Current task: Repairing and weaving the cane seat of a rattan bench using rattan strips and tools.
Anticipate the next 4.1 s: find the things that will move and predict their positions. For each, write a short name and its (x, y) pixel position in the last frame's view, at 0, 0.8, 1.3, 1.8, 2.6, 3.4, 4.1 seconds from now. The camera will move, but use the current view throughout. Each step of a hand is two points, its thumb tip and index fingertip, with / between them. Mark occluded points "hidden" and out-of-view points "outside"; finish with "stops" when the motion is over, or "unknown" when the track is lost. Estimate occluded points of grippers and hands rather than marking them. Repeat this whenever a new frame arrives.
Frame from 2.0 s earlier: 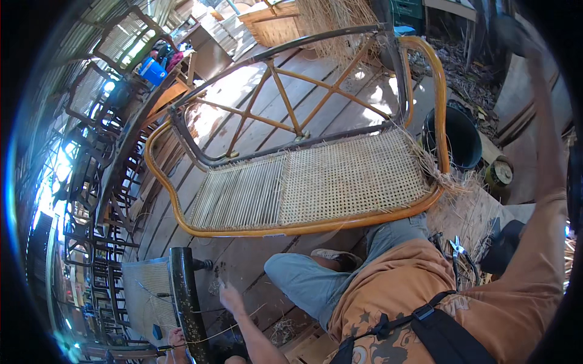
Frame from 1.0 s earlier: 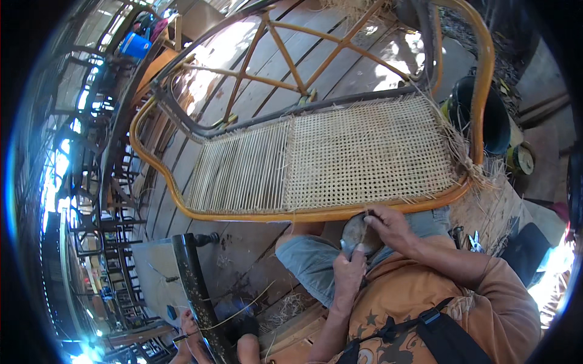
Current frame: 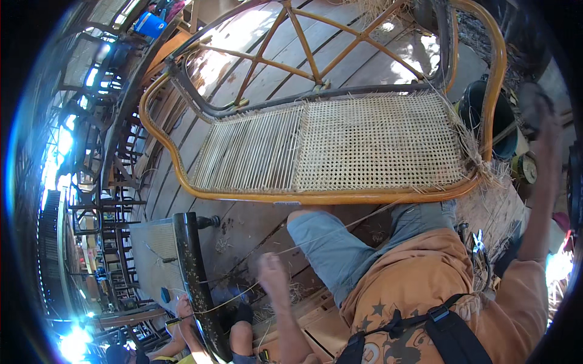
round metal tin lid: (534, 105) (496, 240) stops
small knife with dark handle: (268, 264) (298, 252) (351, 219) (376, 222) (284, 294) (274, 305) (305, 238)
long thin rattan strip: (351, 224) (279, 229) (425, 197) (428, 229) (351, 218) (344, 224) (354, 203)
left hand: (280, 258)/(276, 255) (280, 236)/(286, 237) (361, 205)/(363, 207) (385, 218)/(380, 219) (294, 292)/(293, 298) (282, 304)/(283, 309) (319, 240)/(320, 246)
right hand: (530, 117)/(532, 108) (498, 134)/(497, 131) (474, 172)/(474, 179) (396, 202)/(391, 201) (408, 115)/(408, 118) (407, 109)/(405, 112) unknown

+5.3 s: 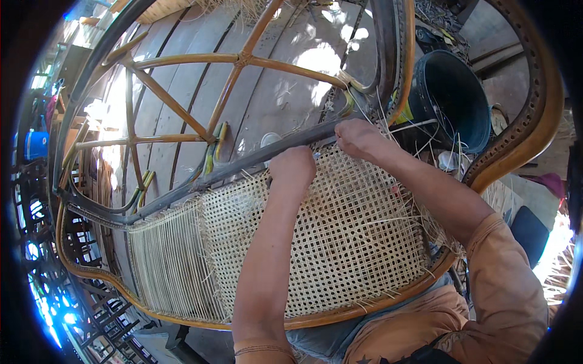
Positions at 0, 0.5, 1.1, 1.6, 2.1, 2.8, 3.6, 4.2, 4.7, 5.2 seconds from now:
small knife with dark handle: (271, 180) (268, 158) (266, 160) (267, 157) (274, 159) (273, 144) (257, 162) (246, 174) (245, 181) (269, 154)
long thin rattan strip: (326, 146) (328, 147) (326, 147) (325, 149) (328, 146) (328, 146) (322, 149) (310, 149) (315, 152) (327, 149)
left hand: (306, 159)/(304, 161) (307, 151)/(303, 151) (313, 157)/(304, 155) (312, 151)/(306, 151) (311, 149)/(310, 150) (310, 144)/(308, 142) (304, 158)/(304, 155) (301, 161)/(283, 160) (298, 161)/(284, 163) (308, 161)/(307, 156)
right hand: (344, 140)/(345, 141) (346, 140)/(343, 138) (345, 146)/(346, 144) (340, 139)/(343, 139) (341, 140)/(342, 140) (341, 148)/(337, 143) (334, 146)/(336, 142) (327, 139)/(326, 138) (327, 149)/(332, 149) (337, 146)/(338, 147)

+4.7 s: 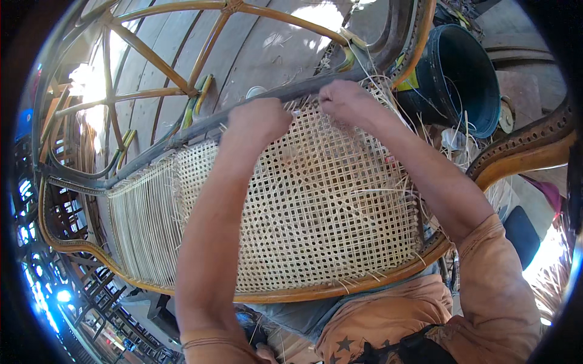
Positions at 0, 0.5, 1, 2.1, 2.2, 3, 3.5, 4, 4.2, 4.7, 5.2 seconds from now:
small knife with dark handle: (223, 136) (254, 107) (239, 121) (240, 131) (238, 131) (249, 138) (248, 133) (247, 127) (227, 141) (185, 182) (234, 133)
long thin rattan strip: (306, 107) (320, 105) (306, 106) (308, 107) (306, 106) (314, 108) (308, 107) (310, 110) (300, 111) (267, 147) (305, 116)
left hand: (285, 116)/(269, 118) (297, 116)/(297, 111) (289, 117)/(282, 113) (292, 118)/(287, 117) (290, 119)/(286, 117) (301, 122)/(296, 122) (296, 122)/(294, 119) (306, 123)/(290, 119) (290, 128)/(273, 126) (253, 153)/(238, 160) (282, 129)/(282, 126)
right hand: (320, 106)/(326, 106) (332, 103)/(333, 105) (324, 108)/(319, 104) (322, 111)/(327, 103) (321, 110)/(325, 102) (324, 106)/(321, 100) (321, 111)/(319, 102) (329, 114)/(316, 107) (327, 113)/(314, 108) (284, 128)/(286, 126) (315, 122)/(322, 122)

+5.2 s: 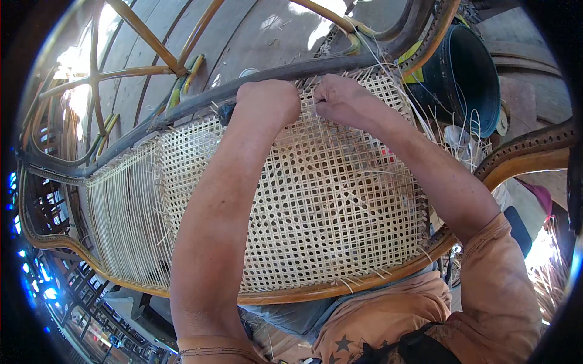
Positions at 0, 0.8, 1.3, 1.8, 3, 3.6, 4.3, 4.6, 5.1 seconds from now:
small knife with dark handle: (227, 113) (211, 130) (241, 127) (282, 112) (247, 175) (209, 248) (203, 268) (201, 274) (199, 283)
long thin rattan strip: (308, 98) (298, 99) (323, 65) (320, 68) (298, 130) (286, 150) (269, 161) (225, 341) (230, 344)
left hand: (282, 111)/(280, 108) (274, 116)/(267, 112) (247, 135)/(234, 151) (291, 124)/(286, 130) (249, 187)/(239, 196) (223, 247)/(221, 248) (196, 306)/(188, 309) (187, 291)/(190, 287) (201, 287)/(200, 292)
right hand: (319, 106)/(326, 107) (321, 101)/(321, 89) (337, 74)/(335, 73) (341, 75)/(336, 77) (341, 69)/(339, 71) (347, 70)/(349, 67) (351, 76)/(358, 71) (370, 65)/(373, 57) (372, 63)/(376, 58)

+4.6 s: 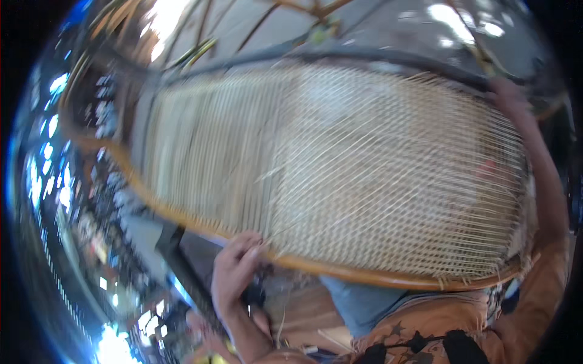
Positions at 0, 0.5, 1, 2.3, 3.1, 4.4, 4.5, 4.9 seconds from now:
small knife with dark handle: (284, 237) (269, 246) (244, 270) (456, 78) (469, 55) hidden hidden (448, 231)
metal cutting pliers: hidden hidden hidden (500, 298) (513, 196) (506, 297) (503, 304) hidden
left hand: (257, 251)/(258, 248) (271, 250)/(265, 255) (249, 267)/(246, 261) (464, 81)/(451, 73) (477, 67)/(465, 64) (497, 287)/(485, 282) (498, 305)/(492, 296) (462, 238)/(454, 214)
right hand: (491, 93)/(493, 87) (492, 92)/(494, 89) (480, 90)/(479, 91) (495, 307)/(497, 301) (507, 211)/(504, 209) (497, 306)/(496, 305) (493, 309)/(491, 310) (489, 293)/(500, 284)

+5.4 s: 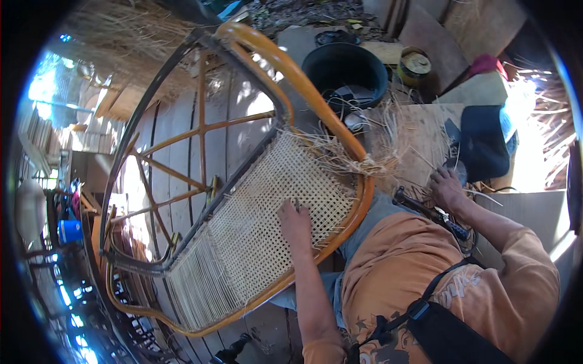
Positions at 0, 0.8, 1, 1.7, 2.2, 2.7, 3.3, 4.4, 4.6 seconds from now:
small knife with dark handle: (297, 206) (291, 209) (298, 215) (352, 240) (347, 246) (345, 252) (318, 290) (323, 289) (322, 287)
tied bundle of rattan strands: (357, 165) (345, 108) (308, 90) (234, 28) (236, 35) (207, 49) (214, 62) stops
left hand: (303, 207)/(288, 202) (294, 209)/(291, 213) (304, 210)/(303, 217) (363, 238)/(365, 240) (355, 239)/(358, 241) (352, 245)/(355, 247) (294, 279)/(308, 275) (300, 282)/(311, 281) (298, 276)/(313, 275)
right hand: (431, 196)/(430, 185) (381, 120)/(377, 113) (346, 101)/(339, 89) (251, 26)/(248, 15) (247, 34)/(247, 22) (203, 41)/(205, 39) (331, 37)/(328, 43) (299, 90)/(295, 94) (339, 166)/(334, 167)

